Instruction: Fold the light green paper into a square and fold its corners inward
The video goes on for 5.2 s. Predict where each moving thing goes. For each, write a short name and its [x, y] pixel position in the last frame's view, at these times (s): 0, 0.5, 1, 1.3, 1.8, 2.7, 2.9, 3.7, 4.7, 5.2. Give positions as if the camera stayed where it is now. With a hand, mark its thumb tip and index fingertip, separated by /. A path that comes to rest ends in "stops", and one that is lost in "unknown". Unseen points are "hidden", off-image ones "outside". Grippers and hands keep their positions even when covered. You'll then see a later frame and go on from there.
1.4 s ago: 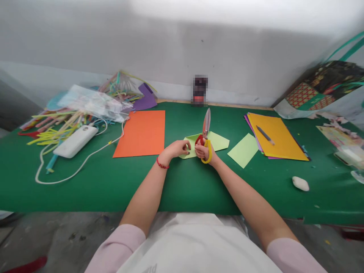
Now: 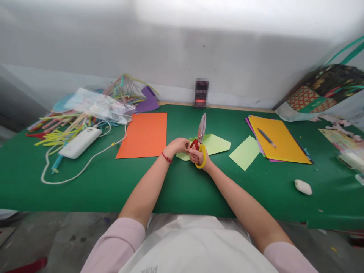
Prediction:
red and yellow handled scissors: [199, 142] [198, 143] [199, 145] [222, 136] [244, 133] [228, 132] [222, 133] [223, 132] [227, 133] [240, 133]
folded light green paper: [207, 145] [206, 146] [206, 146] [200, 146] [203, 150] [197, 124] [201, 130] [202, 132] [207, 131] [208, 134]
left hand: [189, 152]/[187, 151] [187, 150]/[187, 151] [187, 150]/[186, 151] [190, 147]/[186, 148] [188, 147]/[188, 141] [176, 125]/[175, 125] [186, 128]/[182, 124] [195, 145]/[196, 139] [200, 147]/[198, 138] [198, 148]/[196, 141]
right hand: [187, 150]/[195, 149] [185, 151]/[193, 151] [186, 151]/[193, 153] [207, 139]/[215, 145] [229, 129]/[232, 141] [220, 130]/[217, 135] [210, 133]/[213, 136] [210, 135]/[215, 135] [213, 133]/[219, 138] [225, 130]/[228, 138]

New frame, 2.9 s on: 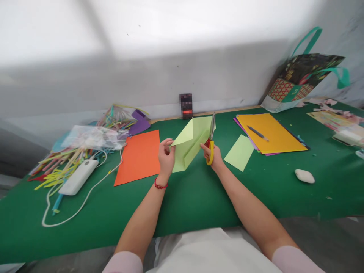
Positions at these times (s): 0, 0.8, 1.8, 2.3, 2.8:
red and yellow handled scissors: [211, 140] [212, 138] [216, 138] [229, 136] [235, 136]
folded light green paper: [191, 141] [193, 143] [197, 140] [199, 143] [199, 147]
left hand: [175, 143]/[172, 140] [189, 157]/[189, 150] [193, 158]/[191, 149] [192, 160]/[190, 152] [188, 160]/[186, 155]
right hand: [199, 143]/[204, 144] [200, 144]/[206, 143] [203, 141]/[210, 145] [214, 136]/[220, 143] [225, 135]/[227, 142]

